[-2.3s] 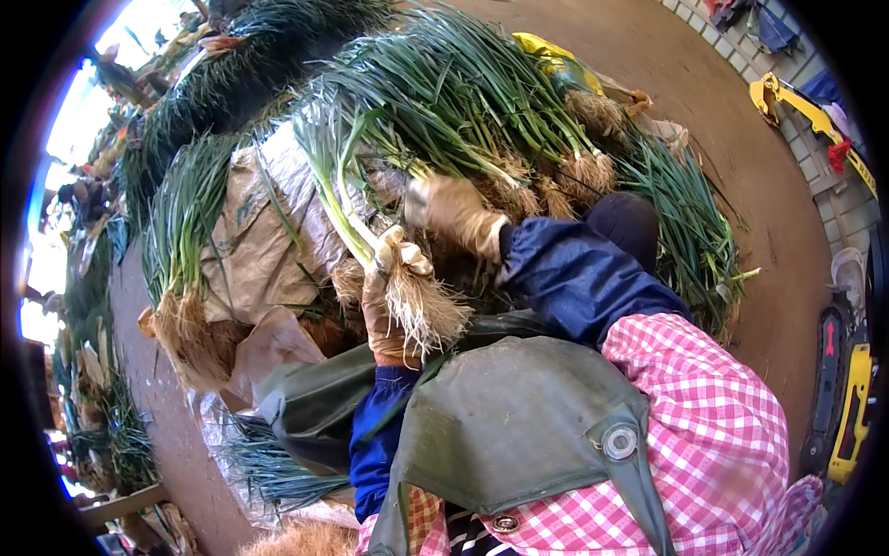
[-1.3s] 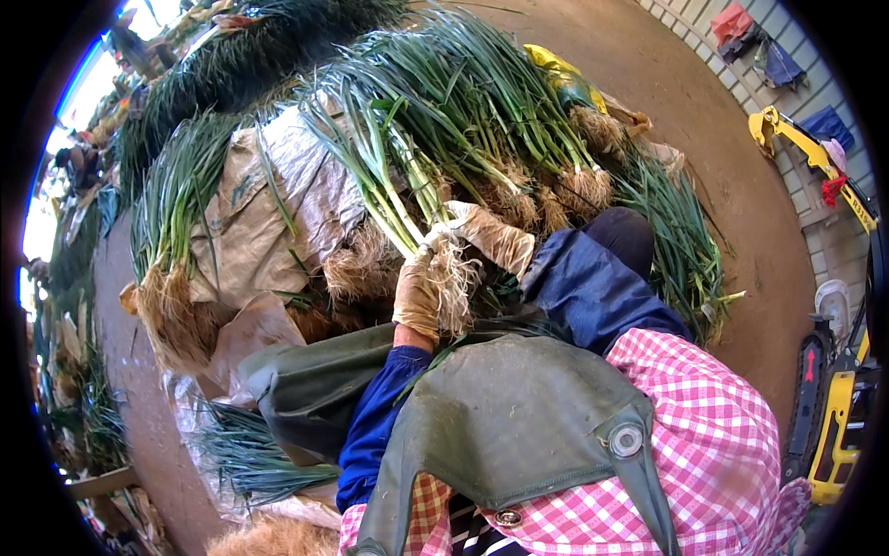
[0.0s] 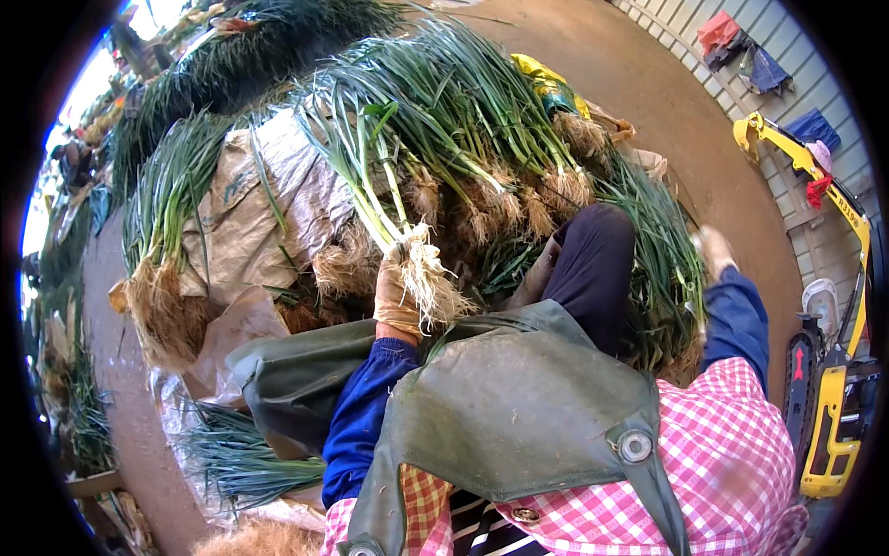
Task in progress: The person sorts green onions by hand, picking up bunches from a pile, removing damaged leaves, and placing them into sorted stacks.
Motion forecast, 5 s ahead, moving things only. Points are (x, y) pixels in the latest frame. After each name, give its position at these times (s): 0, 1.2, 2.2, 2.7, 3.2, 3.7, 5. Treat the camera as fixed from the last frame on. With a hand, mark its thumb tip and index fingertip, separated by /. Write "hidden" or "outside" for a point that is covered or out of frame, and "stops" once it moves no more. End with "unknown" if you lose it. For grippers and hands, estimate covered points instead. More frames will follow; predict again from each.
bunch of green onions: (375, 208) (361, 236) (357, 238) (353, 236) (358, 230) (357, 226) (341, 227)
small bunch of green onions: hidden hidden hidden hidden hidden (369, 156) (398, 141)
left hand: (383, 248)/(408, 237) (397, 268)/(406, 254) (392, 272)/(400, 262) (382, 270)/(396, 265) (394, 259)/(408, 256) (381, 260)/(401, 250) (373, 252)/(387, 239)
right hand: (671, 224)/(673, 225) (419, 250)/(417, 251) (450, 279)/(450, 269) (398, 265)/(406, 260) (424, 304)/(413, 310) (363, 200)/(363, 188) (424, 171)/(410, 173)

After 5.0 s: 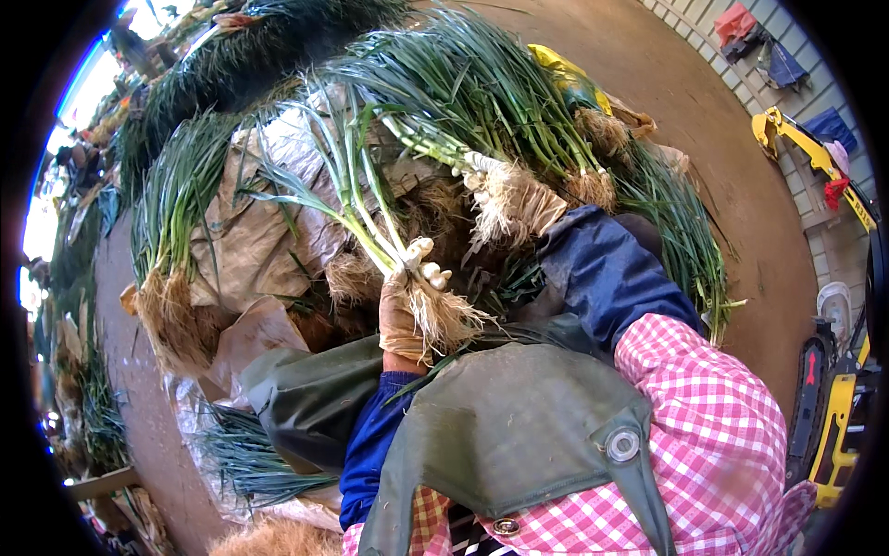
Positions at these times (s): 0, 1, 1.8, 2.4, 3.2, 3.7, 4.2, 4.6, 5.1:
bunch of green onions: (372, 231) (395, 226) (387, 229) (394, 233) (400, 234) (397, 234) (384, 235) (390, 236) (392, 237)
small bunch of green onions: (433, 145) (459, 178) (459, 202) stops
left hand: (405, 259)/(421, 244) (409, 257)/(424, 248) (428, 264)/(432, 254) (426, 269)/(436, 259) (429, 269)/(442, 265) (420, 265)/(430, 258) (421, 267)/(428, 265) (403, 265)/(419, 255) (419, 263)/(435, 258)
right hand: (463, 171)/(449, 172) (462, 221)/(458, 230) (415, 220)/(415, 225) (497, 363)/(492, 363) (410, 199)/(411, 200) (442, 274)/(436, 278) (410, 238)/(423, 223) (427, 273)/(420, 268) (457, 307)/(456, 309)

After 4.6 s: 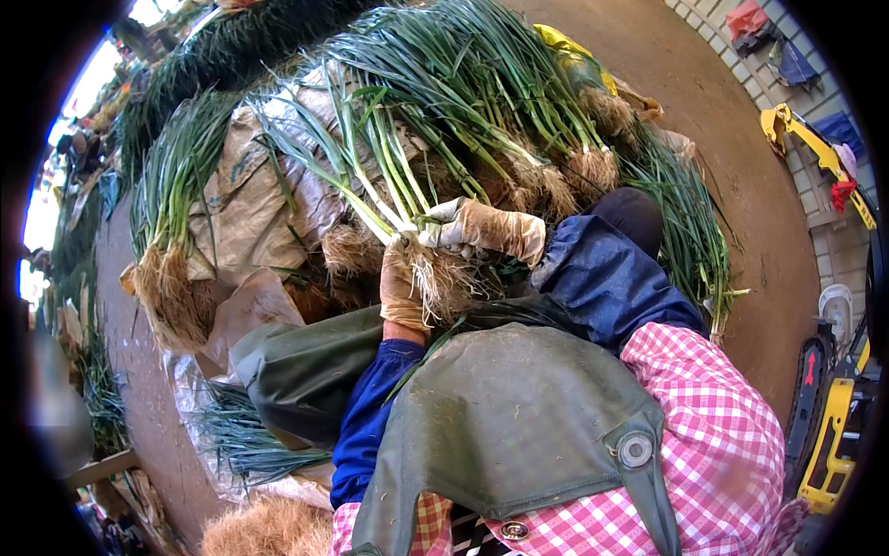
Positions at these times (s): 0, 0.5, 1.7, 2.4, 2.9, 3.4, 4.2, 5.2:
bunch of green onions: (386, 206) (388, 207) (339, 197) (388, 200) (381, 206) (385, 203) stops
left hand: (399, 236)/(416, 226) (416, 234)/(432, 229) (356, 229)/(376, 200) (437, 242)/(450, 235) (422, 233)/(441, 229) (411, 239)/(425, 230) (412, 234)/(425, 229) (417, 231)/(435, 225)
right hand: (423, 243)/(416, 238) (452, 276)/(451, 279) (742, 248)/(745, 253) (406, 208)/(413, 210) (471, 177)/(474, 185) (405, 177)/(397, 184) (441, 193)/(438, 202) (429, 230)/(426, 235)

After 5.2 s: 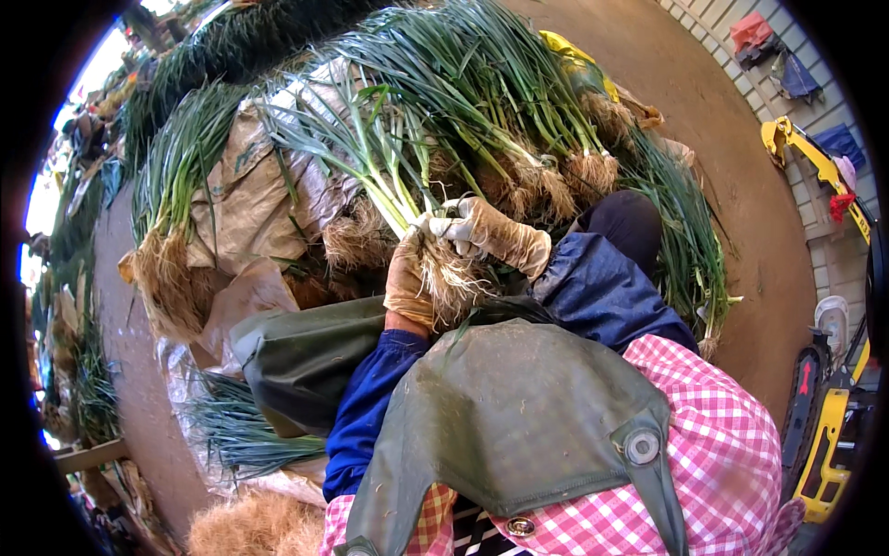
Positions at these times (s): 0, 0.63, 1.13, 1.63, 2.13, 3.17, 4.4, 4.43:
bunch of green onions: (392, 197) (390, 200) (399, 193) (391, 198) (400, 191) (405, 184) (359, 177) (363, 175)
green onion leaf: hidden hidden hidden (437, 175) (439, 184) (457, 160) hidden hidden
left hand: (418, 224)/(436, 219) (426, 226)/(436, 225) (453, 230)/(450, 233) (430, 224)/(441, 225) (433, 220)/(443, 215) (435, 203)/(452, 198) (387, 196)/(404, 179) (396, 195)/(412, 179)
right hand: (430, 223)/(427, 229) (445, 203)/(446, 196) (428, 179)/(438, 172) (454, 206)/(449, 206) (467, 205)/(454, 214) (490, 199)/(481, 205) (711, 227)/(718, 216) (703, 218)/(708, 208)

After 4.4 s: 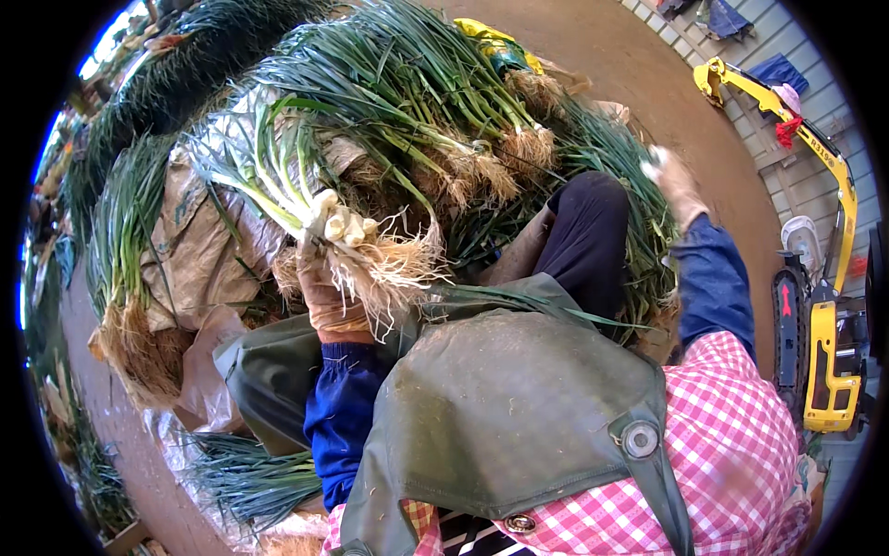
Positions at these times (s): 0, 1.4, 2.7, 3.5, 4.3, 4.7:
bunch of green onions: (289, 203) (328, 218) (335, 212) (330, 209) (345, 213) (344, 216)
single green onion: hidden hidden (402, 137) (402, 137) (375, 163) (367, 165)
left hand: (326, 216)/(339, 195) (357, 241)/(376, 234) (372, 244)/(378, 233) (378, 216)/(391, 212) (388, 231)/(397, 222) (386, 231)/(400, 222)
right hand: (647, 167)/(650, 157) (381, 243)/(384, 242) (384, 229)/(377, 233) (681, 169)/(688, 169) (405, 225)/(403, 217) (385, 165)/(373, 187)

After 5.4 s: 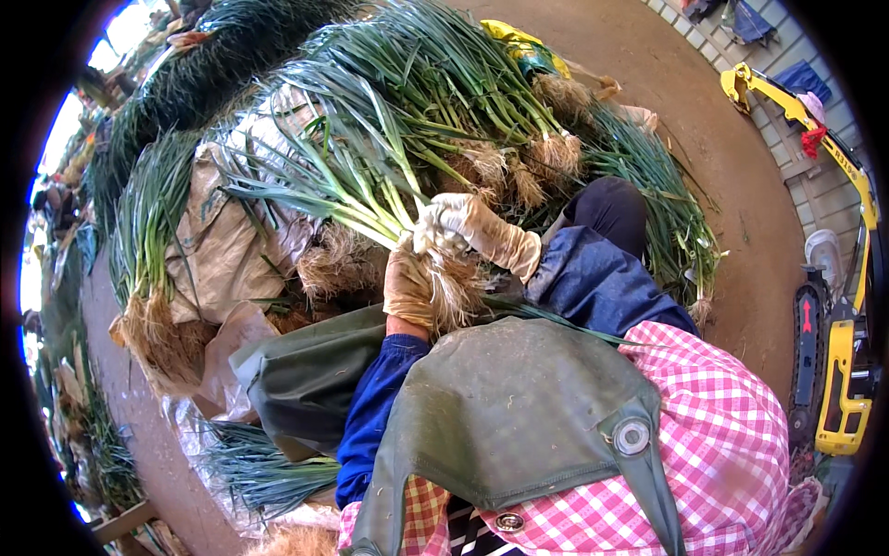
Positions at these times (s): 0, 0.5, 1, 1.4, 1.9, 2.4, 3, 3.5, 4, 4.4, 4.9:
bunch of green onions: (372, 214) (373, 215) (375, 210) (369, 215) (372, 216) (368, 215) (367, 216) (368, 220) (367, 213) (354, 219) (368, 213)
green onion leaf with pale sheath: hidden hidden hidden hidden (400, 156) (448, 139) hidden hidden hidden hidden hidden
green onion leaf with pale sheath: hidden hidden hidden hidden hidden hidden (391, 156) (412, 144) (434, 169) (550, 130) hidden
left hand: (417, 234)/(431, 223) (417, 235)/(441, 225) (414, 234)/(438, 225) (410, 237)/(428, 224) (418, 234)/(431, 227) (408, 229)/(423, 223) (418, 244)/(432, 227) (409, 235)/(423, 226) (411, 233)/(423, 220) (396, 225)/(408, 208) (406, 233)/(431, 218)
right hand: (430, 210)/(426, 223) (440, 276)/(435, 284) (445, 183)/(451, 179) (409, 195)/(404, 207) (407, 178)/(417, 171) (466, 164)/(454, 176) (384, 176)/(384, 173) (408, 158)/(407, 162) (438, 193)/(434, 207) (596, 167)/(598, 191) (571, 144)/(577, 144)

